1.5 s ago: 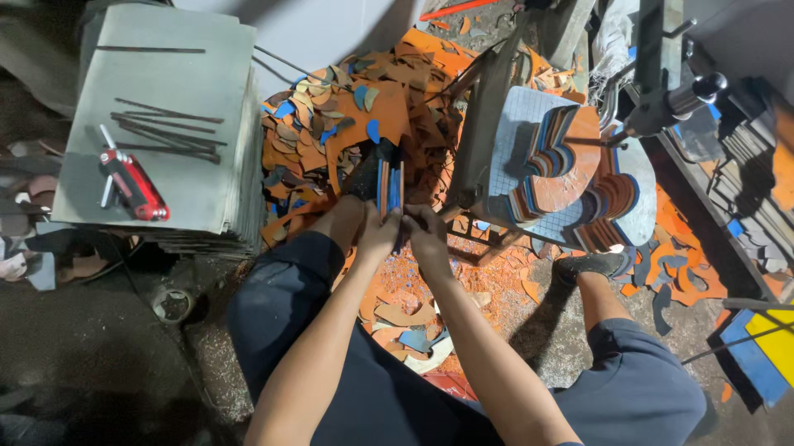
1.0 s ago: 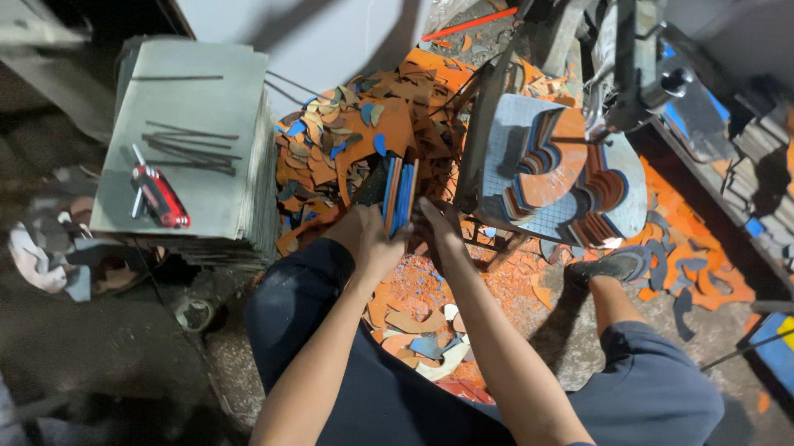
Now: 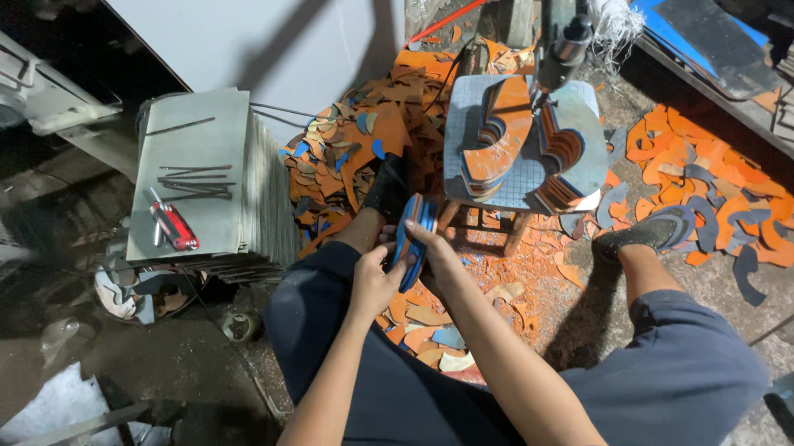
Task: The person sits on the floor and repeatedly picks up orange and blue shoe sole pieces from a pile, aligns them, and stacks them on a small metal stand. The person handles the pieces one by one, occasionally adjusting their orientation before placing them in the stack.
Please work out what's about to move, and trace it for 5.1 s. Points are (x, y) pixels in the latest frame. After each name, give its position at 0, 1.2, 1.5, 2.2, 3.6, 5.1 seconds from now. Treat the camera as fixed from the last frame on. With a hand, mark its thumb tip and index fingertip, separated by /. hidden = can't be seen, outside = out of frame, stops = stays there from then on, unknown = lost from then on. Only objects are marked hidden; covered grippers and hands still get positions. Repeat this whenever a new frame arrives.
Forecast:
blue-topped stack of curved sole pieces: (413, 239) (462, 265) (470, 264) (485, 254) (549, 131) (547, 118)
left hand: (412, 253)/(405, 248) (475, 296)/(463, 271) (484, 299)/(471, 276) (498, 308)/(480, 290) (489, 125)/(530, 116) (485, 118)/(491, 100)
right hand: (411, 223)/(394, 230) (479, 231)/(469, 231) (490, 225)/(474, 232) (521, 221)/(493, 219) (613, 114)/(603, 124) (603, 137)/(614, 91)

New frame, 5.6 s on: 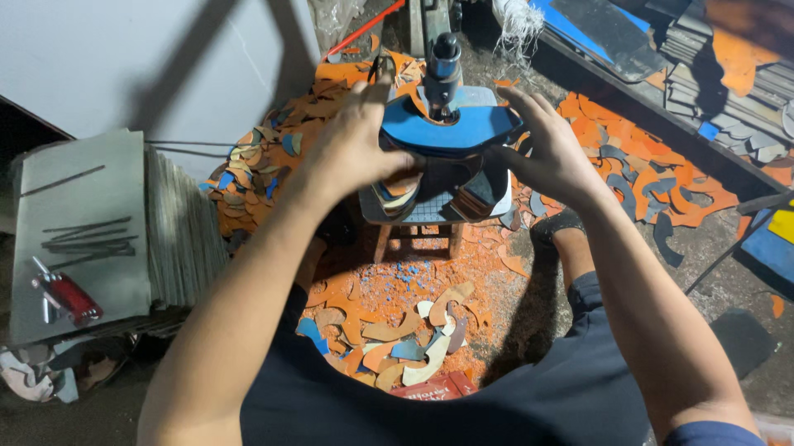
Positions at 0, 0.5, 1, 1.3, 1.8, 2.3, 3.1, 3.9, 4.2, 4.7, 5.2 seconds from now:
bunch of mostly orange sole pieces: hidden hidden hidden hidden hidden hidden hidden (374, 257) (365, 250) (366, 247) (391, 252)
left hand: (414, 159)/(382, 91) (421, 194)/(389, 189) (358, 214)/(328, 189) (331, 232)/(317, 220) (253, 207)/(249, 203) (292, 219)/(286, 212) (363, 264)/(353, 266) (378, 264)/(385, 275) (371, 260)/(374, 265) (368, 255)/(371, 271) (392, 267)/(399, 280)
right hand: (490, 157)/(499, 91) (482, 168)/(502, 90) (599, 203)/(598, 200) (428, 321)/(428, 313) (338, 310)/(331, 294) (371, 283)/(376, 277) (440, 292)/(451, 300) (382, 283)/(378, 281) (441, 316)/(454, 308) (445, 321)/(467, 327) (387, 296)/(393, 268)

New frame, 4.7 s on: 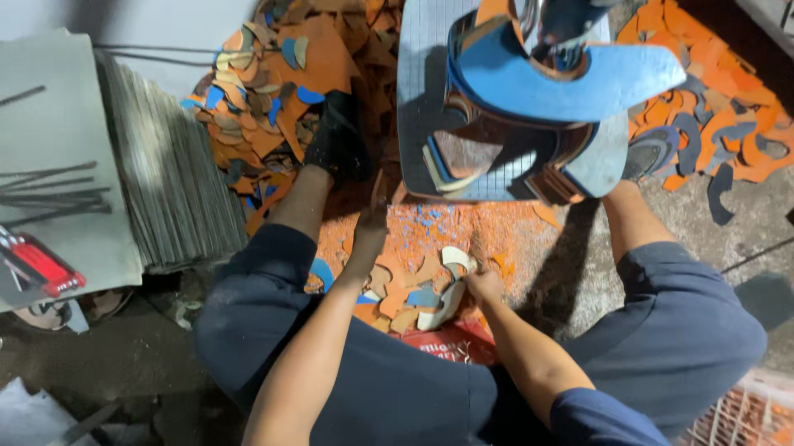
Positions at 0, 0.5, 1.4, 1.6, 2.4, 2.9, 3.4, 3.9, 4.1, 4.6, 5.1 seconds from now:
bunch of mostly orange sole pieces: (378, 192) (408, 201) (359, 178) (361, 186) (296, 145) (300, 148) (309, 146) (330, 182) (334, 179) (359, 194) (305, 205)
left hand: (381, 203)/(383, 220) (407, 217)/(414, 232) (367, 197)/(373, 208) (377, 205)/(381, 208) (291, 156)/(316, 154) (292, 151)/(316, 151) (311, 172)/(318, 181) (331, 172)/(345, 181) (334, 175)/(348, 187) (361, 191)/(356, 198) (314, 210)/(317, 223)
right hand: (459, 273)/(481, 279) (403, 255)/(411, 222) (443, 265)/(452, 261) (430, 237)/(423, 225) (386, 256)/(398, 258) (376, 231)/(385, 233) (317, 196)/(304, 186) (357, 220)/(356, 202) (411, 257)/(412, 246) (398, 236)/(399, 235) (384, 249)/(380, 247)

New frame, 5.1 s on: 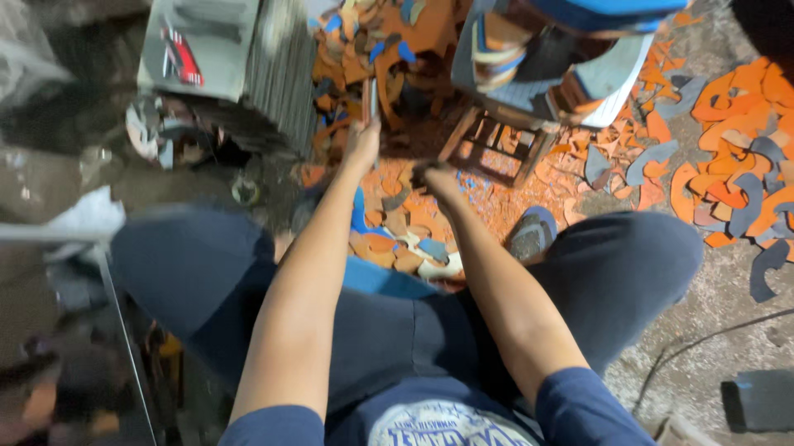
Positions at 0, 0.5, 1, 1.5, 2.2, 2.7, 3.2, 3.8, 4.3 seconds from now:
bunch of mostly orange sole pieces: (371, 111) (370, 118) (373, 128) (342, 105) (340, 71) (334, 65) (355, 71) (320, 48) (337, 51)
left hand: (377, 116)/(374, 133) (373, 126)/(369, 141) (380, 134)/(383, 149) (344, 109)/(357, 110) (342, 74)/(351, 79) (337, 75)/(344, 83) (364, 87)/(361, 88) (328, 63)/(332, 60) (345, 65)/(347, 65)
right hand: (419, 170)/(416, 170) (416, 222)/(432, 209) (406, 169)/(403, 168) (355, 125)/(348, 93) (413, 221)/(419, 210) (402, 229)/(421, 218) (376, 56)/(365, 65) (368, 83)/(354, 95) (378, 136)/(374, 145)

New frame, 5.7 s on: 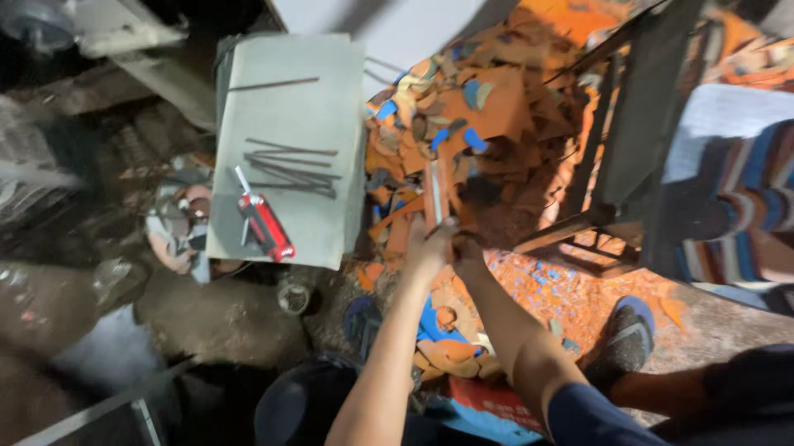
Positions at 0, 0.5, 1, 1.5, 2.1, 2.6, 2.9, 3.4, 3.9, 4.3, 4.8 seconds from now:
bunch of mostly orange sole pieces: (438, 198) (446, 201) (442, 205) (458, 192) (462, 202) (470, 229) (465, 223) (441, 189) (460, 195) (457, 213) (449, 221)
left hand: (453, 222)/(445, 209) (459, 228)/(453, 217) (460, 226)/(446, 208) (473, 229)/(463, 210) (475, 227)/(470, 219) (469, 224)/(475, 221) (466, 219)/(465, 205) (467, 217)/(456, 198) (477, 230)/(462, 200) (472, 242)/(467, 214) (469, 233)/(458, 214)
right hand: (458, 226)/(449, 222) (472, 215)/(470, 190) (495, 212)/(477, 196) (476, 317)/(486, 301) (509, 228)/(503, 215) (517, 243)/(499, 238) (492, 227)/(494, 197) (438, 323)/(435, 314) (462, 261)/(463, 249) (491, 211)/(486, 194) (472, 192)/(465, 166)

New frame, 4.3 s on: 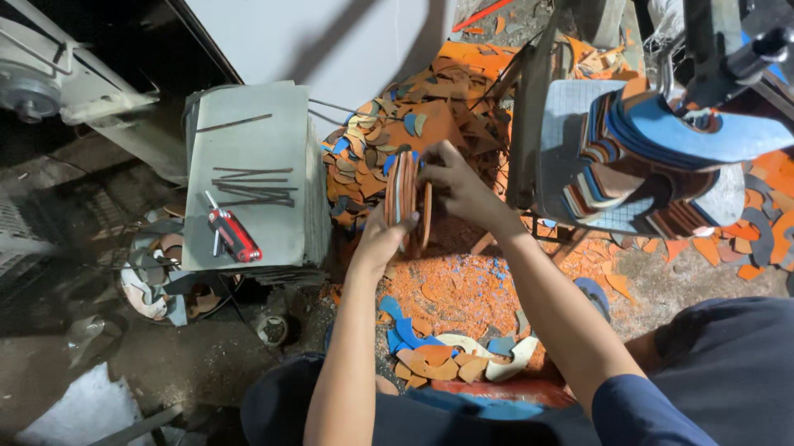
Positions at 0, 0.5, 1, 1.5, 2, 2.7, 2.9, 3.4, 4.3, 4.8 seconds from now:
bunch of mostly orange sole pieces: (403, 196) (395, 201) (381, 184) (382, 181) (388, 198) (395, 169) (421, 181) (421, 181) (378, 171) (398, 164)
blue curved sole piece: (408, 332) (408, 332) (408, 332) (420, 312) (452, 197) (444, 223) (464, 201) (459, 196) (398, 153) (418, 155)
left hand: (417, 215)/(413, 197) (413, 208)/(404, 198) (393, 194)/(390, 186) (403, 199)/(397, 186) (408, 208)/(399, 198) (411, 211)/(387, 184) (428, 229)/(408, 175) (443, 232)/(422, 181) (412, 203)/(384, 177) (424, 217)/(401, 186)
right hand: (427, 187)/(420, 173) (409, 173)/(398, 152) (417, 326)/(423, 321) (427, 329)/(424, 325) (448, 204)/(445, 198) (446, 219)/(434, 205) (453, 183)/(443, 173) (452, 166)/(460, 185) (402, 176)/(400, 173) (394, 208)/(399, 173)

